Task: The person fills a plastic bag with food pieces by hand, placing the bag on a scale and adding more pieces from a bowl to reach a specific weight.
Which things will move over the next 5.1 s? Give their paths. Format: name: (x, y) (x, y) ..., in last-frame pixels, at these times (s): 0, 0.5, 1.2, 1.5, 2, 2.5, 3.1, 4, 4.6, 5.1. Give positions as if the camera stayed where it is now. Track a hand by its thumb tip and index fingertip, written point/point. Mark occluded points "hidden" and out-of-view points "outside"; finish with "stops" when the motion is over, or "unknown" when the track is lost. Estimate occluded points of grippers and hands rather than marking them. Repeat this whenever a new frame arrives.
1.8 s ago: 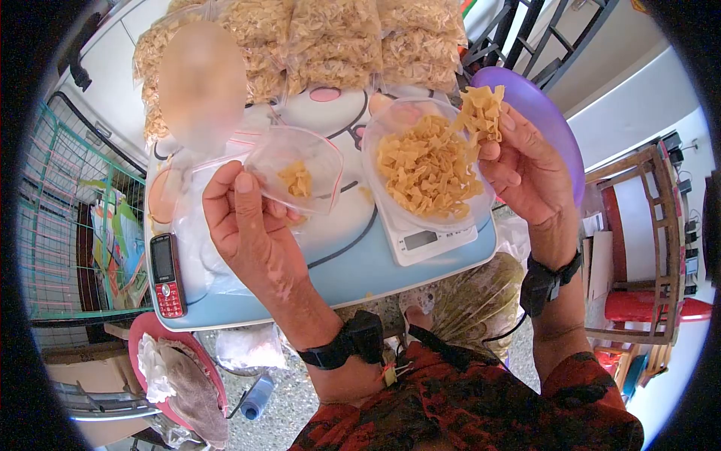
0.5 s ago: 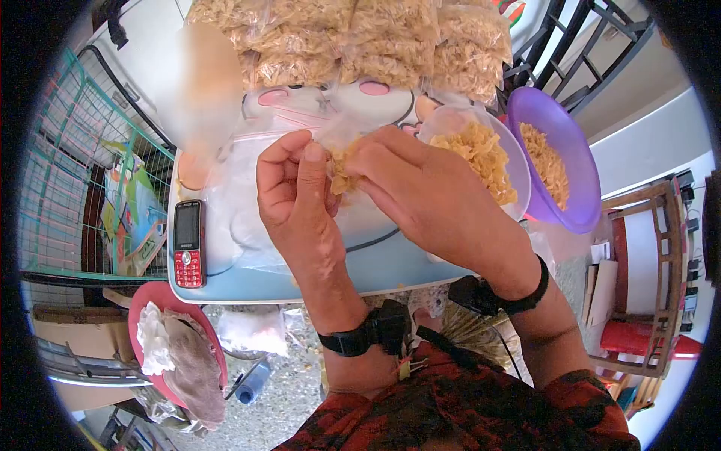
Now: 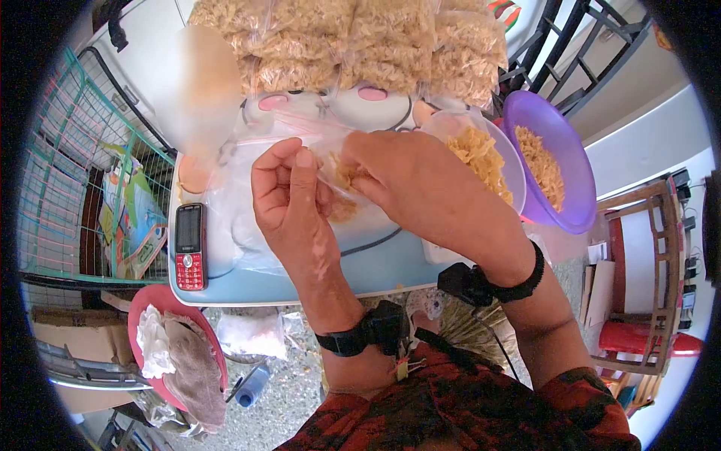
clear zip-top plastic bag: (332, 175) (331, 173) (330, 171) (348, 169) (378, 166) (377, 165) (363, 167) (358, 167) (365, 167) (372, 166)
left hand: (305, 155)/(292, 144) (297, 156)/(284, 148) (277, 158)/(270, 147) (283, 167)/(273, 150) (325, 148)/(314, 134) (321, 146)/(309, 133) (303, 149)/(292, 136) (297, 148)/(289, 137) (306, 146)/(298, 134) (319, 145)/(310, 133)
right hand: (363, 178)/(372, 169) (365, 190)/(355, 167) (398, 216)/(374, 176) (519, 151)/(507, 130) (490, 161)/(482, 139) (515, 146)/(515, 132) (496, 170)/(490, 143) (471, 177)/(477, 154) (527, 138)/(517, 131) (531, 137)/(523, 128)

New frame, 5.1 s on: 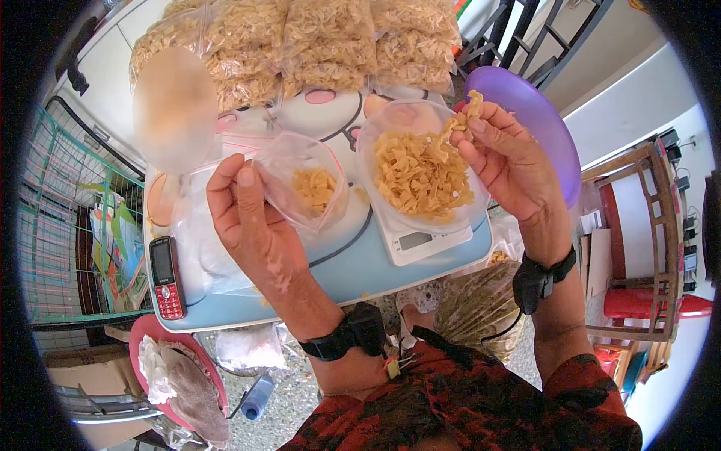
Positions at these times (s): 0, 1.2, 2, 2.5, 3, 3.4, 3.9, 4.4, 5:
clear zip-top plastic bag: (302, 183) (297, 190) (291, 192) (283, 190) (282, 178) (267, 199) (278, 202) (291, 192) (287, 195)
bunch of yellow dried food strips: (465, 116) (295, 194) hidden hidden hidden hidden hidden hidden hidden
left hand: (242, 174)/(236, 162) (253, 171)/(242, 155) (249, 169)/(243, 161) (232, 177)/(227, 169) (229, 182)/(222, 174) (210, 199)/(209, 189) (208, 189)/(205, 181) (228, 183)/(222, 170) (224, 184)/(219, 172)
right hand: (483, 119)/(473, 109) (322, 183)/(319, 174) (312, 181)/(317, 169) (326, 196)/(295, 171) (323, 238)/(304, 207) (319, 248)/(302, 224) (459, 168)/(451, 143) (418, 184)/(398, 151) (435, 145)/(438, 137)

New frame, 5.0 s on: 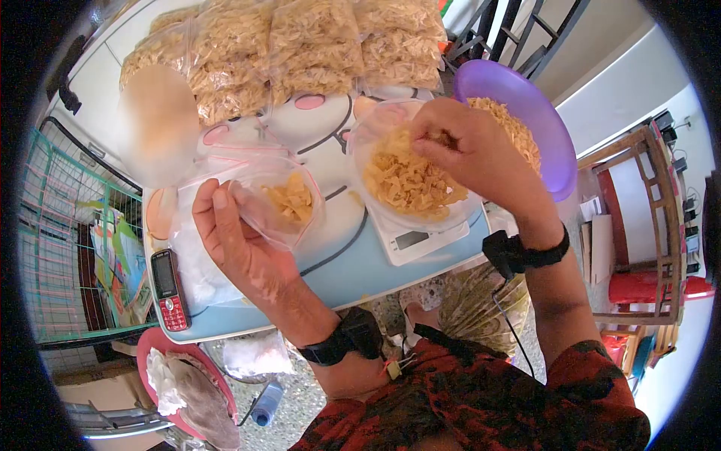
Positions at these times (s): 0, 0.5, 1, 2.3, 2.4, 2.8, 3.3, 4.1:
clear zip-top plastic bag: (281, 203) (284, 201) (282, 202) (291, 196) (293, 196) (280, 205) (273, 194) (280, 201)
bunch of yellow dried food strips: hidden hidden hidden (361, 171) (306, 185) (285, 199) hidden hidden
left hand: (218, 196)/(212, 184) (215, 191)/(211, 180) (218, 196)/(212, 184) (233, 187)/(226, 175) (238, 185)/(229, 171) (234, 187)/(226, 174) (227, 192)/(218, 181) (218, 195)/(213, 184)
right hand: (424, 143)/(426, 135) (432, 165)/(423, 128) (423, 174)/(418, 154) (368, 172)/(360, 156) (349, 183)/(336, 166) (314, 205)/(294, 184) (316, 233)/(291, 219) (481, 176)/(477, 159)

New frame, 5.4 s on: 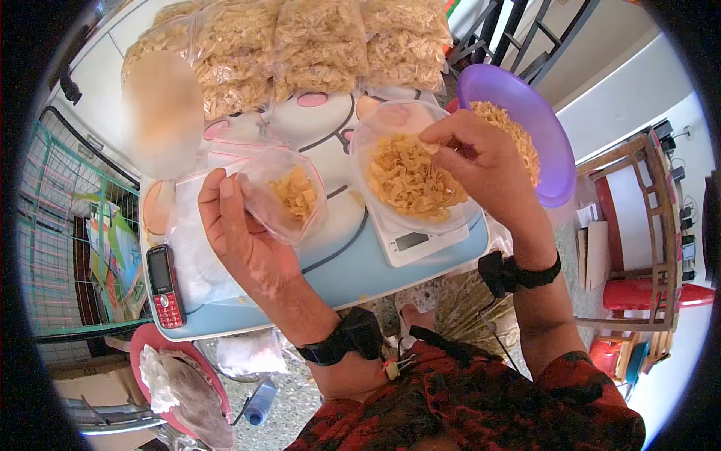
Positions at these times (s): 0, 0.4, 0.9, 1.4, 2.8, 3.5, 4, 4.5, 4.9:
bunch of yellow dried food strips: (435, 147) (459, 121) (373, 141) hidden hidden hidden hidden hidden hidden
bunch of yellow dried food strips: hidden hidden hidden hidden hidden hidden hidden (444, 147) (474, 122)
right hand: (439, 150)/(432, 141) (472, 125)/(450, 114) (382, 158)/(364, 147) (321, 186)/(306, 160) (451, 183)/(448, 165) (451, 158)/(444, 132) (449, 175)/(438, 136) (453, 156)/(447, 141) (489, 127)/(469, 119)

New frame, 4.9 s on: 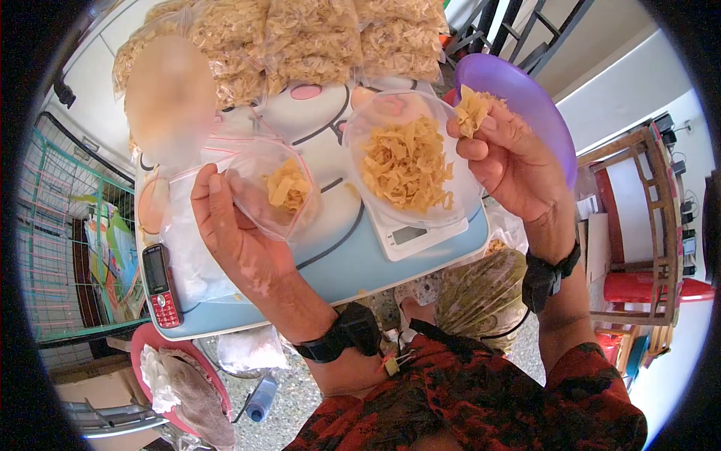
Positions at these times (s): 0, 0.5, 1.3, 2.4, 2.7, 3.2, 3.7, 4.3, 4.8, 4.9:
clear zip-top plastic bag: (277, 187) (278, 189) (261, 192) (246, 188) (242, 158) (241, 180) (267, 200) (294, 191) stops
bunch of yellow dried food strips: (472, 110) (441, 92) hidden hidden hidden hidden hidden hidden hidden hidden
left hand: (215, 183)/(213, 171) (215, 180)/(213, 168) (202, 185)/(200, 177) (171, 223)/(193, 218) (217, 180)/(223, 182) (216, 182)/(216, 185) (217, 184)/(218, 191) (232, 175)/(232, 180) stops
right hand: (488, 116)/(467, 108) (462, 115)/(442, 84) (322, 244)/(289, 219) (273, 156)/(272, 147) (266, 209)/(256, 192) (292, 193)/(267, 168) (342, 204)/(309, 194) (443, 150)/(438, 115) (428, 143)/(426, 125) (438, 135)/(435, 123)

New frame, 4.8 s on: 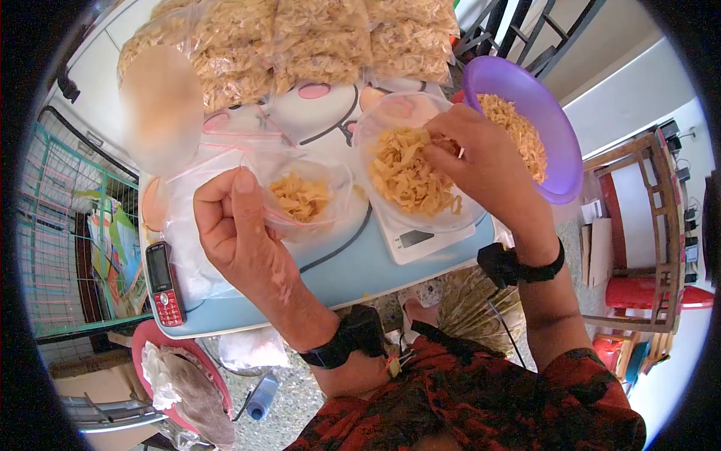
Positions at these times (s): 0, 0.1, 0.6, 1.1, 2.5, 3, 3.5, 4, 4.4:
clear zip-top plastic bag: (303, 195) (301, 197) (299, 197) (297, 197) (282, 193) (289, 191) stops
bunch of yellow dried food strips: (435, 143) (444, 134) (467, 116) (310, 167) hidden hidden hidden hidden hidden
left hand: (237, 174)/(237, 179) (236, 175)/(236, 178) (238, 176)/(237, 176) (244, 172)/(244, 177) (220, 183)/(224, 183) (223, 178)/(223, 179) unknown
right hand: (438, 147)/(436, 129) (449, 139)/(446, 127) (485, 113)/(461, 103) (332, 177)/(317, 146) (356, 203)/(324, 178) (452, 186)/(433, 155) (462, 148)/(458, 140) (431, 167)/(420, 133) (425, 162)/(421, 144)

